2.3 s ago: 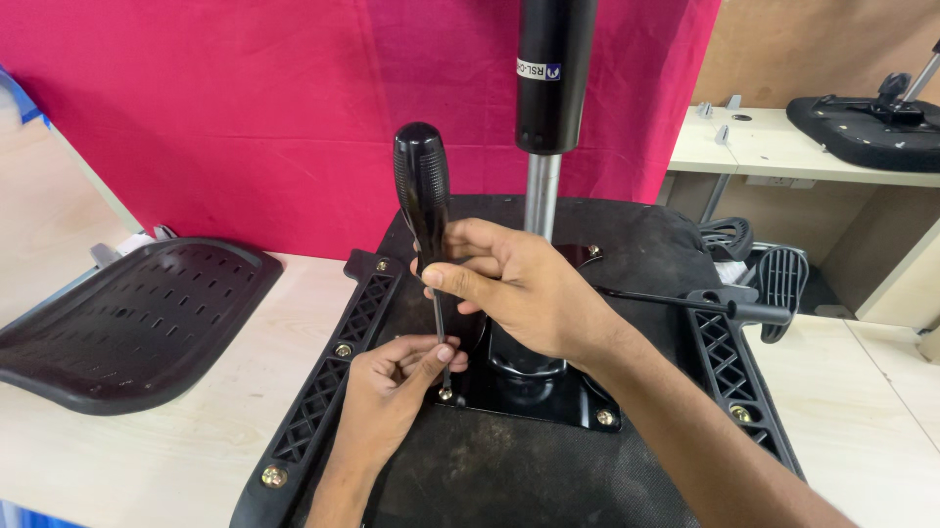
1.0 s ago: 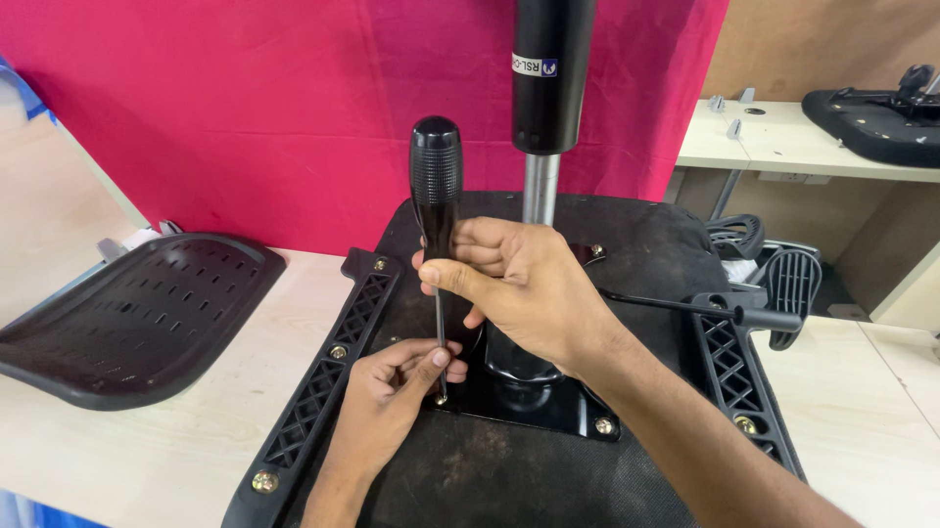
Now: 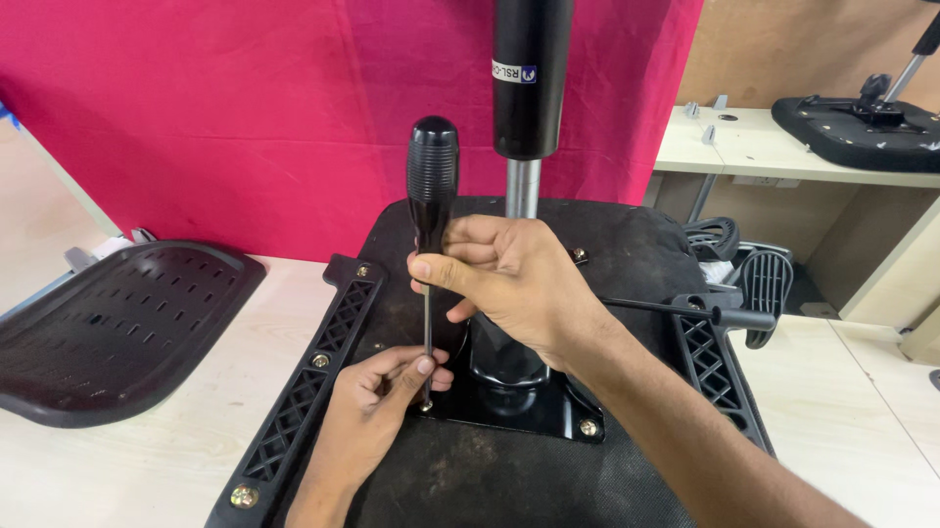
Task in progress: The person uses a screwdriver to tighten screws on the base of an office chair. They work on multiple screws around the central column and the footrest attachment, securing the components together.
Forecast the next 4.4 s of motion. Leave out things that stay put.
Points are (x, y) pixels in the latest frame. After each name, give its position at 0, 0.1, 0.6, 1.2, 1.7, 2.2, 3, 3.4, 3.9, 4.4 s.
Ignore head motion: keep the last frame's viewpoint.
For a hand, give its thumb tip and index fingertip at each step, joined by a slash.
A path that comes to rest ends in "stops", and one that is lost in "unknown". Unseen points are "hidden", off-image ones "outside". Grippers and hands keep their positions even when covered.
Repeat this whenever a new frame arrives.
black-handled screwdriver: (430, 227) (421, 229) (421, 237) (426, 234) (437, 237) (410, 248) (413, 232) (408, 206) (412, 202) (410, 196)
left hand: (427, 363)/(444, 356) (427, 361)/(443, 356) (431, 366)/(442, 358) (429, 364)/(440, 354) (437, 370)/(444, 360) (397, 336)/(443, 330) (466, 200)/(406, 158) (451, 145)/(446, 192) (463, 157)/(454, 194) (457, 176)/(462, 204)
right hand: (417, 262)/(419, 261) (422, 265)/(418, 258) (424, 278)/(398, 258) (422, 281)/(415, 270) (440, 272)/(401, 234) (412, 296)/(389, 273) (433, 286)/(419, 273) (430, 287)/(412, 272) (431, 290)/(428, 290) (429, 294)/(429, 292)

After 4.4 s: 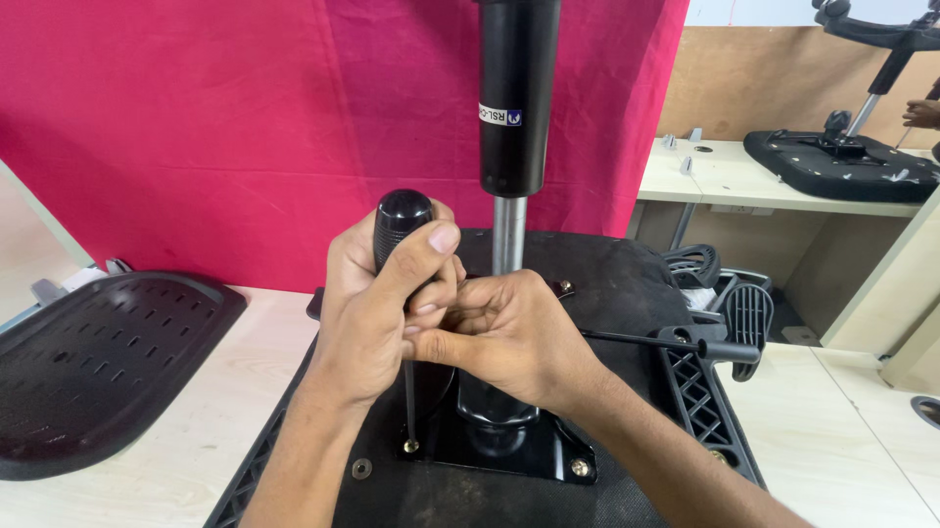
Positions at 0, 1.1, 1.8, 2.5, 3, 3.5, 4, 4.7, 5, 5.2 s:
black-handled screwdriver: (397, 242) (419, 236) (425, 235) (416, 277) (428, 300) (566, 286) (654, 276) (705, 142) (632, 153) (616, 149)
left hand: (444, 226)/(449, 252) (471, 179)/(471, 217) (475, 193)/(476, 223) (461, 217)/(458, 244) (408, 223)/(459, 230) (479, 367)/(497, 371) (472, 338)/(477, 376) (500, 261)/(507, 286) (558, 265)/(561, 257) (568, 279)/(571, 264)
right hand: (416, 338)/(416, 336) (429, 347)/(420, 327) (440, 346)/(448, 347) (410, 350)/(416, 342) (426, 350)/(410, 331) (544, 328)/(512, 312) (649, 298)/(618, 293) (706, 152)/(671, 147) (630, 170)/(607, 167) (615, 167)/(592, 160)

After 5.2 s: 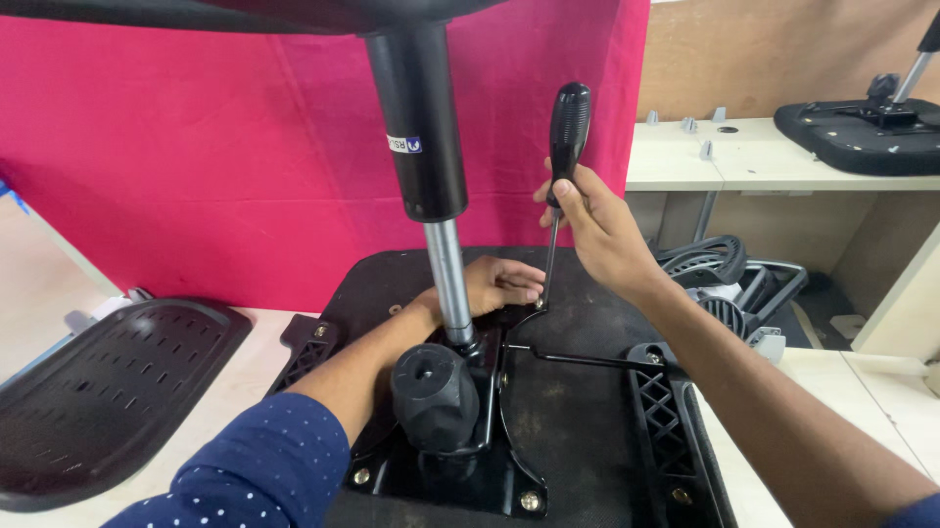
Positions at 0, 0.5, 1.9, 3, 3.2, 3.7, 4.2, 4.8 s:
black-handled screwdriver: (562, 164) (535, 164) (560, 174) (545, 188) (553, 183) (538, 189) (543, 234) (432, 289)
left hand: (537, 294)/(543, 277) (535, 295)/(535, 292) (534, 304)/(532, 292) (534, 297)/(531, 291) (534, 298)/(528, 292) (530, 298)/(531, 292) (534, 295)/(530, 282) (434, 314)/(438, 315)
right hand: (561, 183)/(542, 176) (531, 183)/(517, 171) (591, 88)/(540, 150) (544, 112)/(535, 145) (547, 98)/(543, 137) (498, 167)/(515, 194) (491, 257)/(522, 273) (426, 353)/(467, 343)

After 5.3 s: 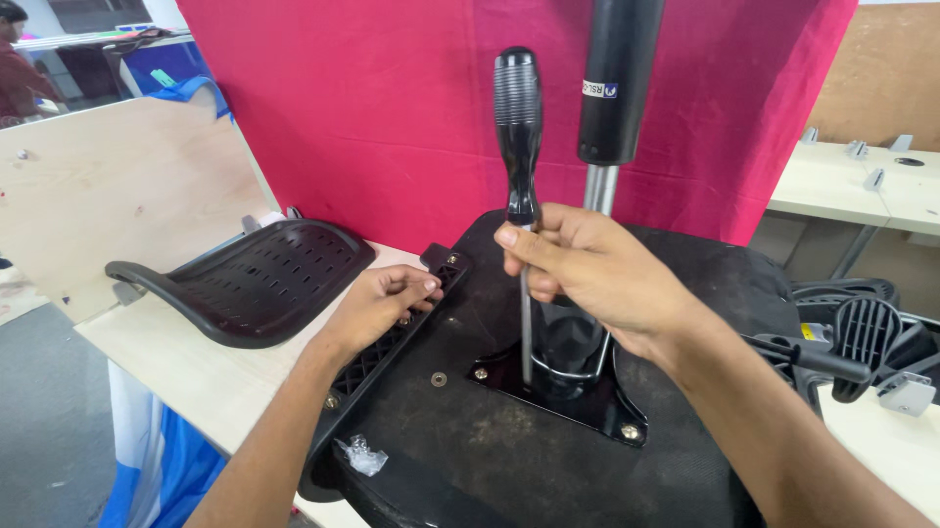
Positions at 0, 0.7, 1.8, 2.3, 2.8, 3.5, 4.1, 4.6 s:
black-handled screwdriver: (520, 176) (448, 190) (442, 181) (452, 187) (442, 185) (437, 192) (428, 197) (442, 197)
left hand: (427, 285)/(434, 286) (421, 327)/(434, 316) (409, 311)/(412, 297) (409, 315)/(412, 301) stops
right hand: (502, 231)/(509, 258) (419, 234)/(413, 229) (408, 281)/(417, 252) (412, 279)/(420, 256) (410, 274)/(415, 253) (411, 278)/(415, 257) stops

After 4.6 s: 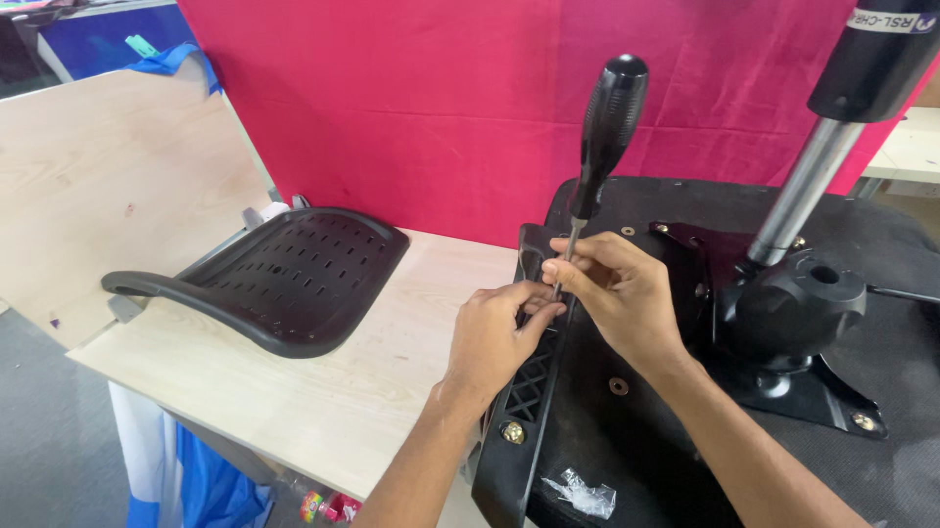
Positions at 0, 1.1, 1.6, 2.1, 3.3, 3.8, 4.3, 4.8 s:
black-handled screwdriver: (598, 164) (589, 167) (586, 156) (567, 160) (592, 154) (556, 159) (566, 149) (590, 154)

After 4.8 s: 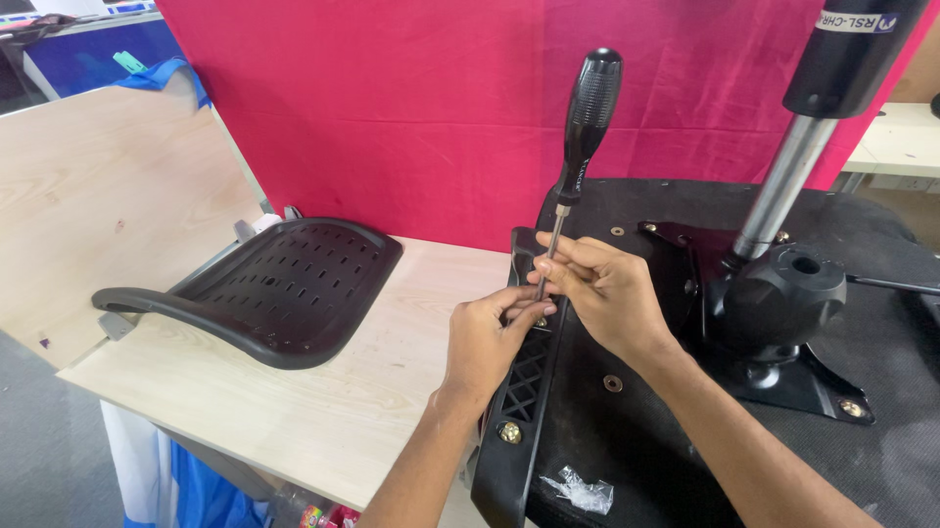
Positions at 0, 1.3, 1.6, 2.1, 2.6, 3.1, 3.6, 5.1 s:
black-handled screwdriver: (579, 157) (561, 153) (559, 150) (566, 151) (557, 153) (565, 148) (578, 150) (509, 206)
left hand: (546, 307)/(545, 291) (549, 305)/(544, 289) (547, 304)/(540, 292) (548, 307)/(538, 294) (546, 303)/(540, 291) (547, 306)/(542, 292) (547, 305)/(539, 289) (532, 430)/(528, 396)
right hand: (547, 265)/(538, 237) (542, 268)/(536, 235) (535, 278)/(536, 236) (536, 278)/(537, 235) (541, 269)/(535, 233) (542, 266)/(539, 223) (551, 264)/(545, 227) (523, 339)/(491, 316)

